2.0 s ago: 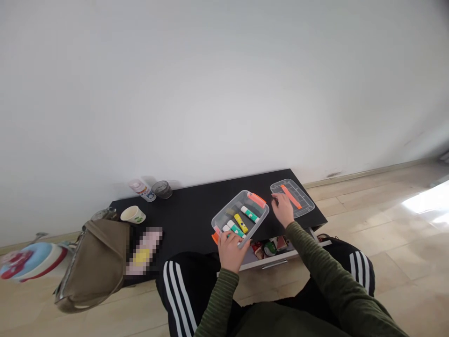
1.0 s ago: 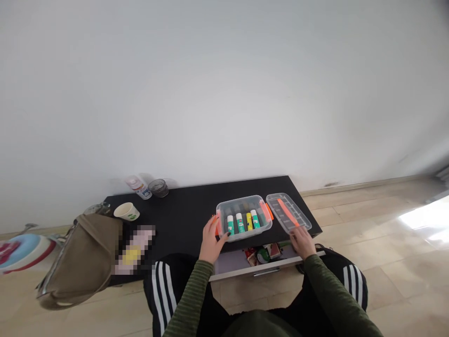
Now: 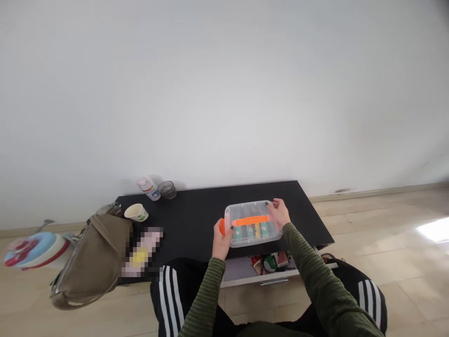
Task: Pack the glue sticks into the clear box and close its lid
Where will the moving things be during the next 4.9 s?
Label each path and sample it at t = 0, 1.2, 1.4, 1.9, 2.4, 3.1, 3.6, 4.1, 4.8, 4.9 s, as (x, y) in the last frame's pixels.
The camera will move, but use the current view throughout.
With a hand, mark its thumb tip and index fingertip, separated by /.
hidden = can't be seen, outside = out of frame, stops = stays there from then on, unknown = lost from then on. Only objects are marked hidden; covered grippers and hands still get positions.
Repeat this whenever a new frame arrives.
clear plastic box with orange latches: (250, 226) (249, 226) (250, 226) (253, 227) (252, 229) (260, 288) (254, 279) (249, 272) (247, 260) (247, 260)
clear lid with orange handle: (251, 221) (250, 222) (251, 222) (254, 222) (253, 226) (260, 283) (254, 274) (250, 268) (247, 259) (247, 259)
drawer with metal handle: (268, 269) (268, 269) (268, 269) (268, 269) (270, 269) (297, 288) (283, 288) (282, 286) (275, 268) (272, 263)
yellow glue stick: (257, 229) (257, 229) (257, 229) (259, 233) (260, 238) (272, 287) hidden hidden hidden hidden
green and white glue stick: (264, 228) (264, 228) (264, 228) (268, 233) (270, 238) (282, 287) hidden hidden hidden hidden
left hand: (230, 227)/(221, 219) (230, 225)/(228, 223) (230, 226)/(227, 222) (231, 224)/(228, 221) (233, 233)/(228, 236) (235, 290)/(230, 290) unknown
right hand: (268, 204)/(273, 200) (274, 218)/(274, 210) (273, 217)/(274, 209) (283, 244)/(283, 233) (277, 273)/(277, 278) (286, 309)/(283, 312) (285, 304)/(283, 310) (278, 310)/(279, 306) (271, 277)/(275, 256) (269, 266)/(273, 248)

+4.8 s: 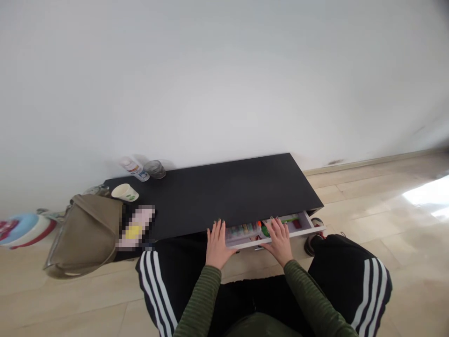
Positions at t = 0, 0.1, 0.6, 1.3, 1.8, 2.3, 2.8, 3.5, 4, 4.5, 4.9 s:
clear plastic box with orange latches: (242, 231) (242, 231) (242, 231) (242, 231) (242, 231) (242, 231) (242, 231) (241, 244) (268, 244) (266, 219) (251, 200)
clear lid with orange handle: (242, 229) (242, 229) (242, 229) (242, 229) (242, 229) (242, 229) (242, 229) (241, 241) (264, 243) (264, 215) (250, 194)
drawer with metal handle: (265, 233) (263, 229) (258, 226) (259, 226) (259, 226) (259, 226) (262, 235) (266, 247) (263, 249) (262, 239) (259, 226)
yellow glue stick: hidden hidden hidden hidden hidden hidden hidden hidden hidden (262, 245) (243, 209)
green and white glue stick: hidden hidden hidden hidden hidden hidden hidden hidden hidden (272, 231) (253, 204)
left hand: (234, 247)/(225, 222) (231, 244)/(225, 222) (233, 241)/(230, 229) (207, 237)/(210, 212) (180, 247)/(175, 239) (184, 244)/(185, 241) (186, 244)/(187, 242) (232, 280)/(233, 287) (233, 275)/(236, 278) (229, 251)/(234, 250) (213, 200)/(214, 196)
right hand: (262, 241)/(266, 223) (260, 232)/(263, 217) (264, 226)/(259, 216) (278, 213)/(275, 193) (264, 231)/(266, 231) (261, 224)/(263, 226) (260, 251)/(261, 253) (260, 242)/(266, 242) (281, 245)/(289, 245) (295, 216)/(292, 213) (272, 193)/(274, 195)

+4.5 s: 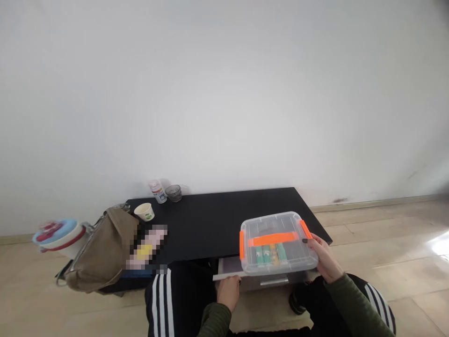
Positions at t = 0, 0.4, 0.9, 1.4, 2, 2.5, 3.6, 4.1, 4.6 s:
clear plastic box with orange latches: (275, 246) (260, 227) (252, 214) (250, 214) (250, 217) (250, 216) (234, 208) (232, 206) (234, 205)
clear lid with orange handle: (274, 240) (259, 221) (251, 209) (249, 210) (254, 212) (252, 209) (278, 209) stops
drawer with metal handle: (270, 278) (267, 263) stops
yellow glue stick: (274, 254) (258, 230) (248, 220) (247, 222) (235, 210) stops
green and white glue stick: (281, 252) (263, 227) (253, 208) (258, 208) stops
left hand: (236, 286)/(240, 287) (226, 223)/(226, 221) (232, 204)/(233, 211) (229, 205)/(230, 213) (228, 206)/(229, 217) (227, 207)/(230, 209) (214, 212)/(216, 208) (226, 219)/(227, 222) (229, 222)/(227, 222)
right hand: (302, 241)/(300, 239) (280, 221)/(282, 222) (271, 206)/(272, 211) (273, 206)/(271, 213) (268, 204)/(266, 199) (268, 201)/(268, 195) (296, 221)/(290, 219) unknown

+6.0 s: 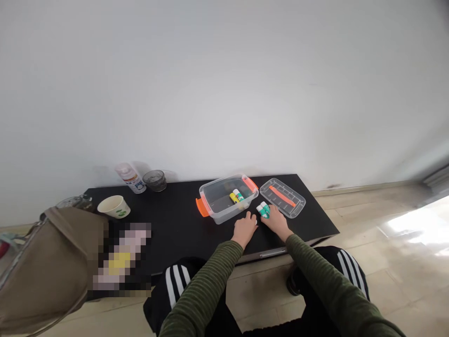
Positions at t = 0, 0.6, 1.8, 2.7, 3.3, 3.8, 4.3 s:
yellow glue stick: (234, 198) (234, 198) (261, 225) (270, 213) (264, 218) stops
green and white glue stick: (239, 196) (238, 194) (258, 214) (270, 204) stops
left hand: (257, 227)/(253, 220) (260, 229)/(256, 214) (259, 211)/(256, 211) (247, 211)/(242, 211) (245, 218)/(242, 213) (244, 215)/(242, 214) (247, 232)/(243, 230)
right hand: (264, 217)/(267, 210) (239, 192)/(238, 190) (258, 229)/(258, 216) (269, 219)/(271, 209) (265, 213)/(266, 207) (268, 214)/(265, 211) (265, 221)/(263, 218)

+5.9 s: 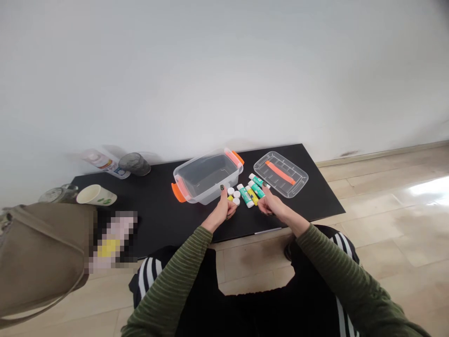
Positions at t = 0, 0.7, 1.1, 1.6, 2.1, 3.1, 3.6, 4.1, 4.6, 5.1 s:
yellow glue stick: (252, 195) (252, 194) (256, 188) (252, 197) (247, 202) (251, 201) (266, 186) (261, 184) stops
green and white glue stick: (259, 182) (259, 182) (259, 182) (259, 182) (259, 182) (259, 182) (259, 182) (259, 182) (249, 186) (250, 186)
yellow glue stick cap: (230, 198) (231, 200) (230, 194) (235, 193) (232, 190) (240, 194) (260, 182) stops
left hand: (222, 189)/(230, 212) (230, 203)/(229, 203) (231, 199)/(230, 195) (239, 199)/(236, 190) (235, 192)/(233, 191) (241, 198)/(239, 193) (239, 207)/(242, 201) (237, 206)/(241, 202) (236, 209)/(239, 204) (234, 195)/(231, 195)

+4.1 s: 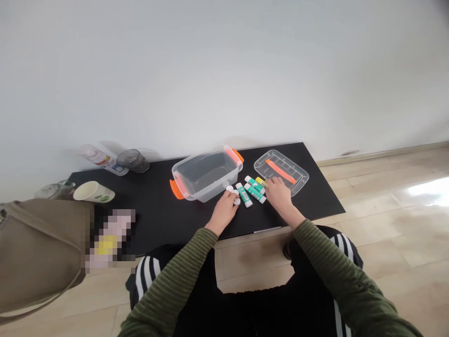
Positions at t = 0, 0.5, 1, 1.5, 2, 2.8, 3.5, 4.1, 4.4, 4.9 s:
green and white glue stick: (255, 184) (250, 184) (252, 184) (248, 196) (248, 197) (259, 188) (261, 188) (259, 184) stops
green and white glue stick: (255, 193) (255, 193) (255, 193) (255, 193) (255, 193) (255, 193) (255, 193) (246, 195) (245, 194) (246, 188)
white glue stick cap: (237, 201) (236, 203) (234, 193) (234, 189) (237, 191) (252, 181) (256, 182) stops
left hand: (237, 204)/(241, 200) (236, 207)/(238, 202) (234, 193)/(231, 192) (234, 189)/(237, 186) (237, 191)/(239, 186) (234, 196)/(235, 189) (233, 201)/(233, 197) (233, 203)/(234, 200) (233, 200)/(233, 197) (238, 193)/(234, 192)
right hand: (268, 187)/(266, 186) (256, 189)/(259, 188) (260, 192)/(261, 188) (257, 202)/(254, 195) (256, 202)/(252, 194) (263, 195)/(265, 193) (265, 196)/(268, 192) (252, 200)/(255, 197) (253, 200)/(256, 198) (258, 195)/(259, 191)

